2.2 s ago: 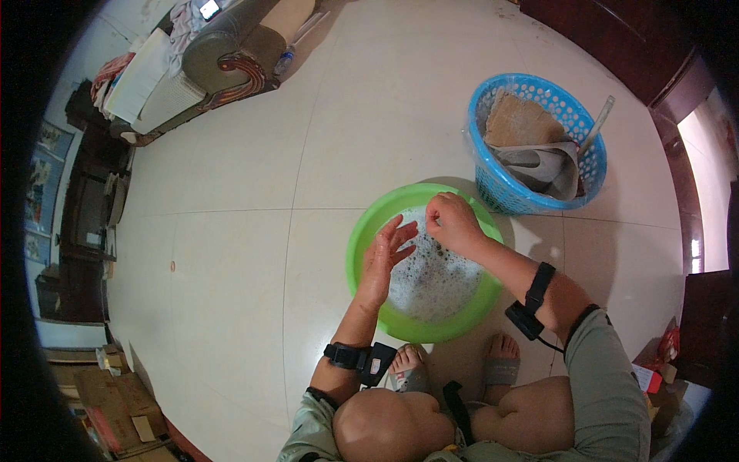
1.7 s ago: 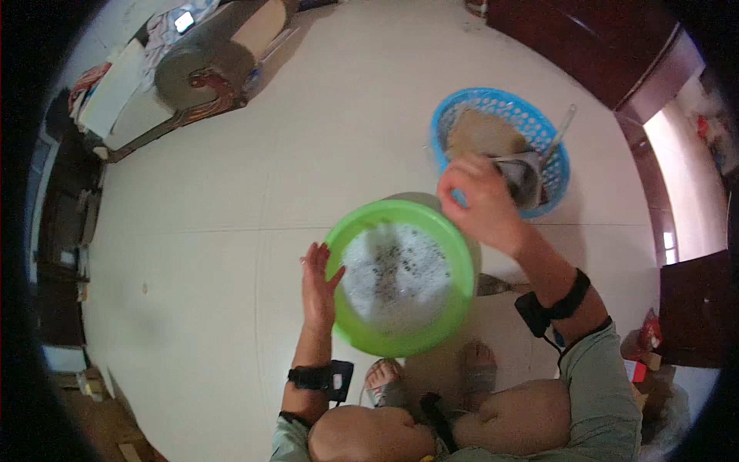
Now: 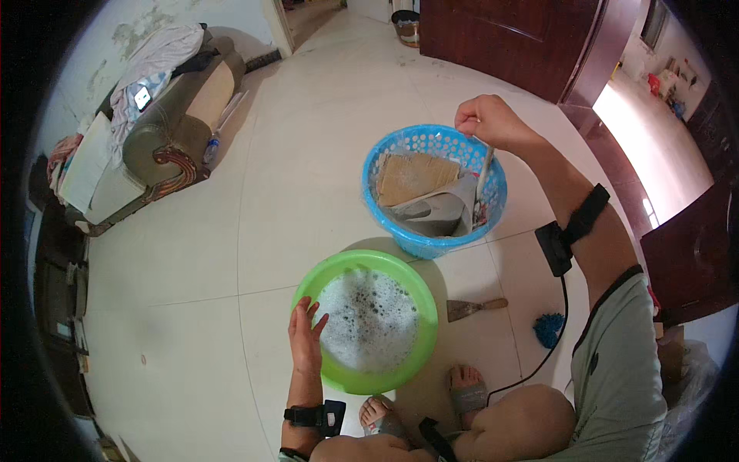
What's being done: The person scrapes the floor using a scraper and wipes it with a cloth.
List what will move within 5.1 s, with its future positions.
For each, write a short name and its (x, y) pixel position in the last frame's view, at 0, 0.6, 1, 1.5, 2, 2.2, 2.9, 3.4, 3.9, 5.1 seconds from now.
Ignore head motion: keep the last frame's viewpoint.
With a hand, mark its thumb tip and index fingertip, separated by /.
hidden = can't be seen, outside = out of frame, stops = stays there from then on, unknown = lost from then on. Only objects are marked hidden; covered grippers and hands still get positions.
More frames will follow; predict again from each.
left hand: (297, 306)/(306, 296) (305, 308)/(308, 299) (307, 307)/(313, 299) (307, 312)/(312, 303) (267, 316)/(302, 290) (272, 317)/(301, 294) (358, 334)/(344, 306) (341, 331)/(332, 312) (314, 331)/(310, 318) (332, 328)/(323, 312)
right hand: (465, 127)/(461, 125) (462, 135)/(459, 129) (465, 134)/(459, 129) (453, 138)/(436, 120) (440, 150)/(429, 144) (441, 155)/(428, 149) (446, 173)/(419, 154) (358, 264)/(357, 255) (323, 308)/(321, 291) (302, 340)/(297, 323)

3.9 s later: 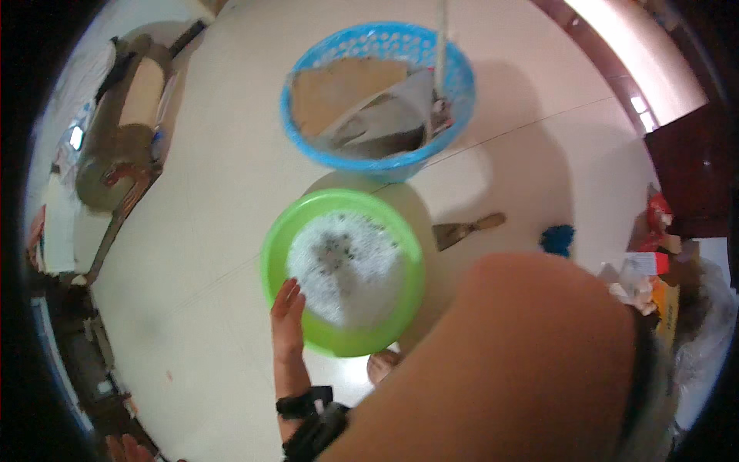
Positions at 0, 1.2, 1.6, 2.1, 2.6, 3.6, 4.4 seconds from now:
left hand: (298, 295)/(292, 281) (313, 288)/(302, 272) (297, 295)/(289, 280) (307, 289)/(297, 273) (326, 288)/(311, 266) (325, 278)/(313, 262) (320, 281)/(313, 266)
right hand: (253, 298)/(248, 275) (247, 338)/(239, 317) (241, 339)/(234, 320) (251, 357)/(243, 335) (358, 277)/(350, 275) (411, 240)/(400, 227) (445, 210)/(437, 197)

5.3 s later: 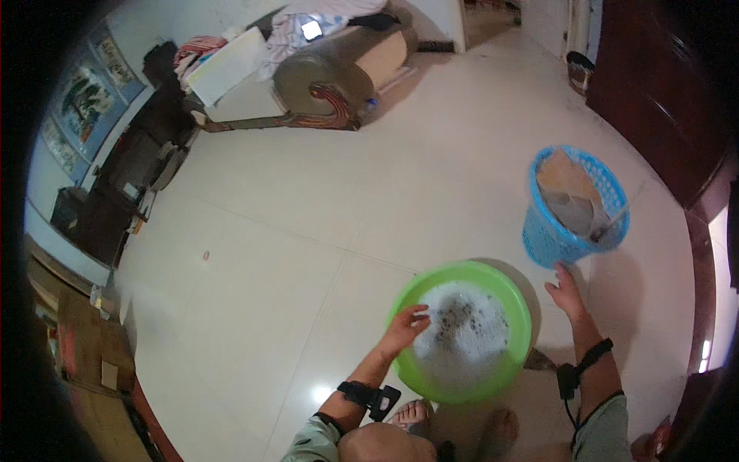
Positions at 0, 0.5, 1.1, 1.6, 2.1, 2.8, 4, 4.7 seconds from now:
metal scraper with wooden handle: (543, 363) (543, 363) (543, 363) (543, 363) (543, 363) (565, 357) (629, 277) (685, 387)
left hand: (425, 321)/(426, 306) (384, 356)/(379, 347) (392, 361)/(393, 361) (390, 344)/(391, 342) (366, 307)/(361, 299) (395, 308)/(397, 296) (336, 404)/(337, 385) (478, 391)/(468, 363)
right hand: (545, 283)/(553, 263) (555, 335)/(558, 327) (559, 333)/(559, 332) (531, 352)/(529, 351) (553, 360)/(557, 361) (574, 365)/(577, 357) (610, 282)/(608, 288) (675, 413)/(669, 421)

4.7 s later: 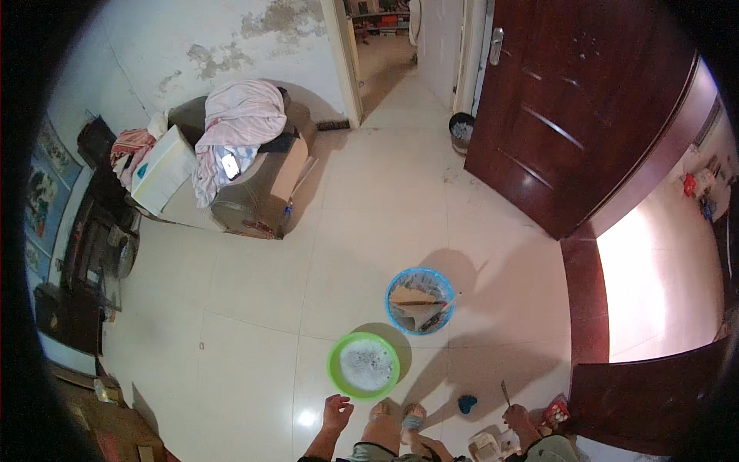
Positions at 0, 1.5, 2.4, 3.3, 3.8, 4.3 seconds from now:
metal scraper with wooden handle: (507, 397) (506, 260) (479, 179) (380, 132) (364, 108) (353, 100)
left hand: (351, 405)/(348, 398) (334, 325)/(330, 327) (355, 255)/(352, 260) (308, 211)/(308, 218) (321, 192)/(321, 198) (326, 175)/(323, 181)
right hand: (504, 411)/(503, 414) (512, 275)/(513, 273) (487, 190)/(488, 189) (389, 137)/(393, 135) (368, 108)/(373, 109) (359, 97)/(360, 97)

